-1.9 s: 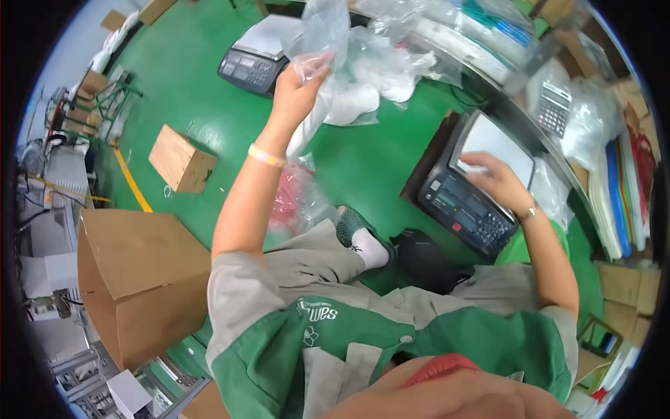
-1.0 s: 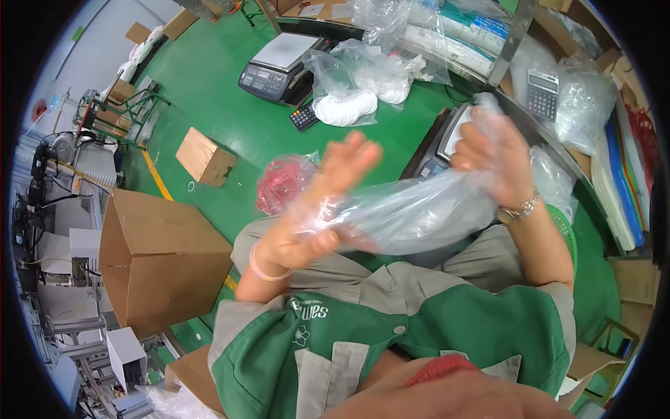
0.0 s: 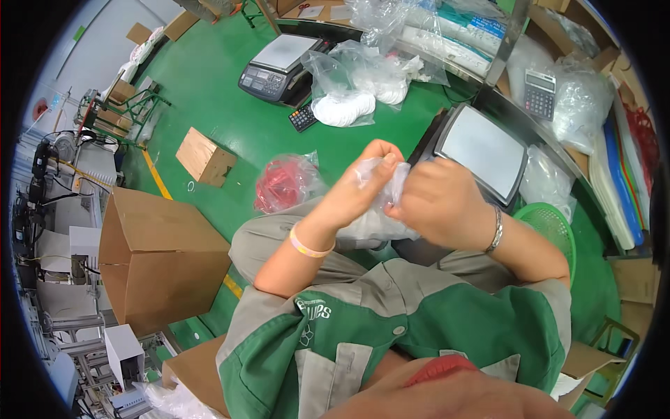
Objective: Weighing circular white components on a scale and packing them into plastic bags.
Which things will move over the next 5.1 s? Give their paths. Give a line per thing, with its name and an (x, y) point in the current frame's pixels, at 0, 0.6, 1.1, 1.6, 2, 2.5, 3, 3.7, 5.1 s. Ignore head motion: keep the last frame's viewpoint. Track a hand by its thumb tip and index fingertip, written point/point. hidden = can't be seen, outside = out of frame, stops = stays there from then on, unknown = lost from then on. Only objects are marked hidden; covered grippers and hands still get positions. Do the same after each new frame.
clear plastic bag of white discs: (375, 215) (385, 212) (393, 204) (378, 198) (389, 194) (139, 250) hidden hidden hidden
clear plastic bag of white discs: (339, 97) (339, 97) (339, 97) (339, 97) (339, 97) (339, 97) (339, 97) (339, 97) (442, 198)
left hand: (397, 160)/(397, 160) (373, 170)/(363, 159) (341, 217)/(323, 215) (364, 185)/(361, 163) (377, 180)/(380, 163) (48, 264)/(43, 239) (194, 387)/(195, 391) (275, 96)/(274, 88) (365, 156)/(384, 153)
right hand: (404, 204)/(410, 204) (388, 208)/(394, 205) (420, 147)/(431, 178) (406, 204)/(396, 142) (381, 216)/(368, 191) (429, 139)/(419, 129) (434, 164)/(423, 147) (449, 163)/(438, 145) (493, 159)/(501, 164)

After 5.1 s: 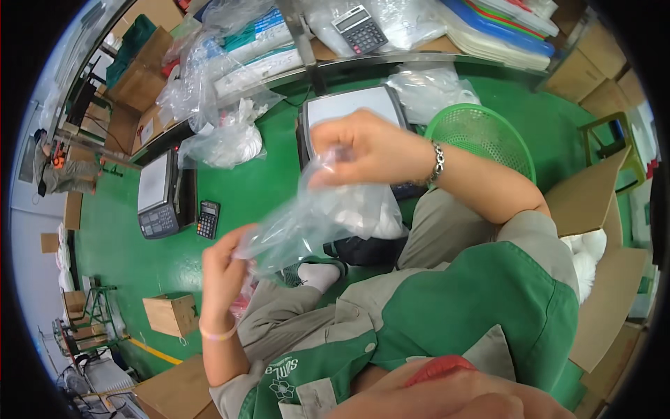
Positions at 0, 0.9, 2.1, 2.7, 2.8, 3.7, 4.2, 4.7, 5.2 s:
clear plastic bag of white discs: (335, 215) (286, 257) (286, 257) (332, 254) (336, 255) (290, 243) (302, 256) outside outside
left hand: (243, 251)/(254, 233) (159, 281)/(148, 222) (274, 229)/(264, 224) (275, 236)/(258, 244) (289, 242)/(272, 246) (246, 245)/(244, 228) (269, 231)/(259, 217) outside outside
right hand: (323, 167)/(336, 161) (324, 130)/(324, 146) (312, 243)/(290, 242) (274, 233)/(292, 240) (283, 237)/(302, 238) (317, 251)/(263, 204) (303, 270)/(283, 252) (319, 228)/(294, 217) (336, 223)/(318, 217)

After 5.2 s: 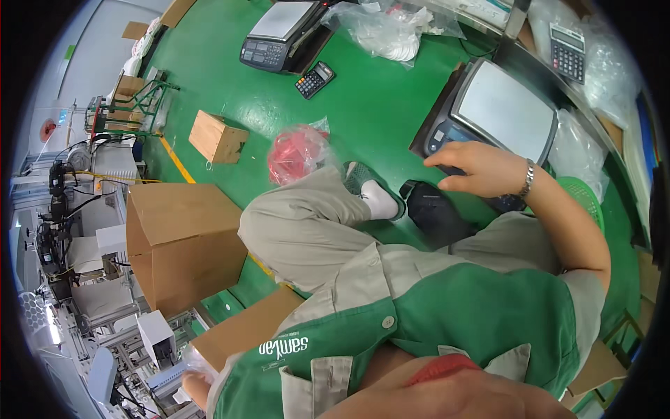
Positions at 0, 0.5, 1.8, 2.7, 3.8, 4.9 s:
clear plastic bag of white discs: (382, 34) (382, 34) (406, 209) (442, 221) (435, 176) (426, 189)
left hand: (170, 348)/(166, 348) (248, 70)/(246, 48) (296, 220)/(298, 211) (438, 208)/(437, 175) (389, 213)/(410, 140) (416, 151)/(398, 148)
right hand: (446, 186)/(432, 164) (476, 163)/(467, 144) (482, 169)/(485, 159) (423, 219)/(434, 196) (414, 204)/(403, 166) (424, 187)/(435, 171)

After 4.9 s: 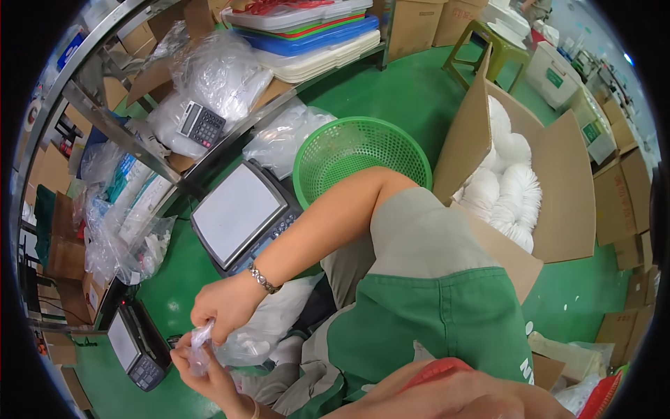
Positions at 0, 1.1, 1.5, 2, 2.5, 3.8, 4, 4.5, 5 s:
clear plastic bag of white discs: (256, 325) (266, 336) (260, 342) (272, 336) (245, 361) (246, 320) (246, 338) (234, 372) (212, 379)
left hand: (202, 342)/(198, 351) (189, 362)/(179, 331) (195, 360)/(180, 329) (191, 356)/(192, 330) (212, 350)/(203, 339) (264, 375)/(253, 385) (269, 354)/(231, 345) (208, 369)/(203, 367) (186, 388)/(175, 386)
right hand: (223, 347)/(219, 332) (237, 350)/(233, 340) (214, 354)/(225, 350) (217, 359)/(230, 369) (237, 355)/(222, 349) (197, 300)/(210, 295) (192, 332)/(213, 334) (265, 362)/(194, 354) (254, 359)/(209, 359)

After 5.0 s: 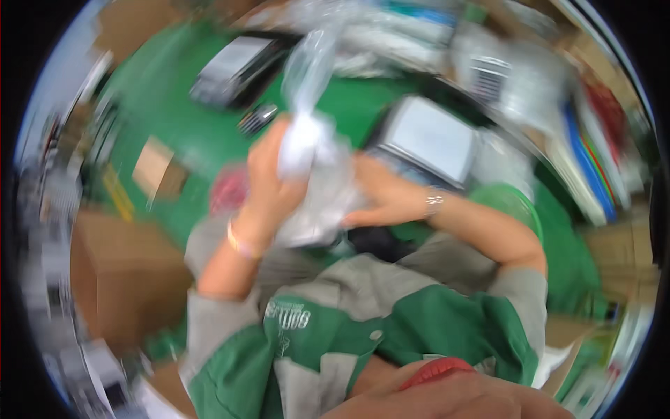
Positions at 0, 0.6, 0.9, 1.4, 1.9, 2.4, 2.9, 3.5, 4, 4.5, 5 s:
clear plastic bag of white discs: (314, 178) (157, 410) outside hidden hidden hidden hidden hidden hidden hidden hidden
green plastic basket: (508, 212) (508, 212) (508, 212) (508, 212) (508, 212) (496, 230) (494, 251) stops
bundle of white discs on a red string: hidden hidden hidden hidden hidden hidden hidden (505, 349) (532, 382) (548, 333) (558, 247)
left hand: (298, 151)/(294, 135) (143, 415)/outside (196, 363)/(189, 366) (254, 276)/(246, 265) (72, 293)/(65, 287) (368, 171)/(379, 165) (401, 181)/(410, 181) (417, 167)/(429, 163) (448, 185)/(461, 182) (478, 333)/(543, 308) (493, 213)/(507, 193)
right hand: (349, 218)/(327, 166) (376, 160)/(354, 144) (390, 165)/(374, 146) (453, 117)/(449, 107) (515, 133)/(512, 129) (536, 206)/(534, 205) (507, 336)/(500, 334) (489, 353)/(492, 359) (549, 412)/(551, 407) unknown

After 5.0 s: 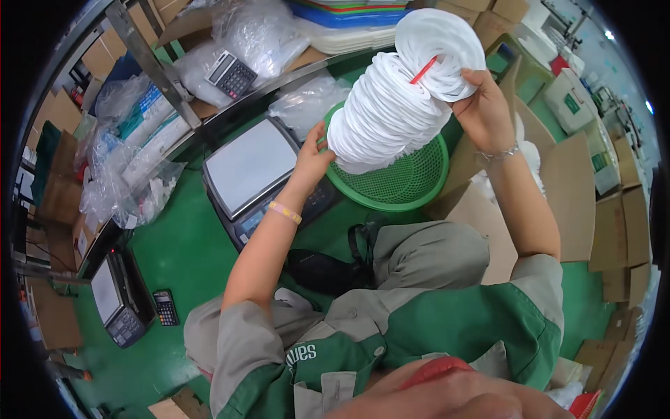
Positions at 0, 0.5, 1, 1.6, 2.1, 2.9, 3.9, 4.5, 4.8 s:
green plastic basket: (389, 162) (389, 162) (389, 162) (389, 162) (389, 162) (388, 131) (392, 154) stops
bundle of white discs on a red string: (403, 100) (369, 150) (365, 154) (366, 157) (385, 150) (375, 140) (369, 160) (357, 161) (362, 170)
left hand: (337, 149)/(327, 123) (360, 142)/(368, 146) (374, 166)/(376, 164) (376, 161)/(377, 151) (375, 130)/(372, 131) (365, 123)/(364, 125) (335, 158)/(333, 155) (326, 158)/(329, 157) (331, 162)/(335, 159)
right hand: (465, 68)/(451, 52) (395, 161)/(384, 154) (388, 158)/(385, 146) (382, 160)/(384, 162) (395, 140)/(393, 144) (395, 180)/(395, 172) (417, 242)/(423, 244) (396, 294)/(392, 293) (409, 286)/(412, 279)

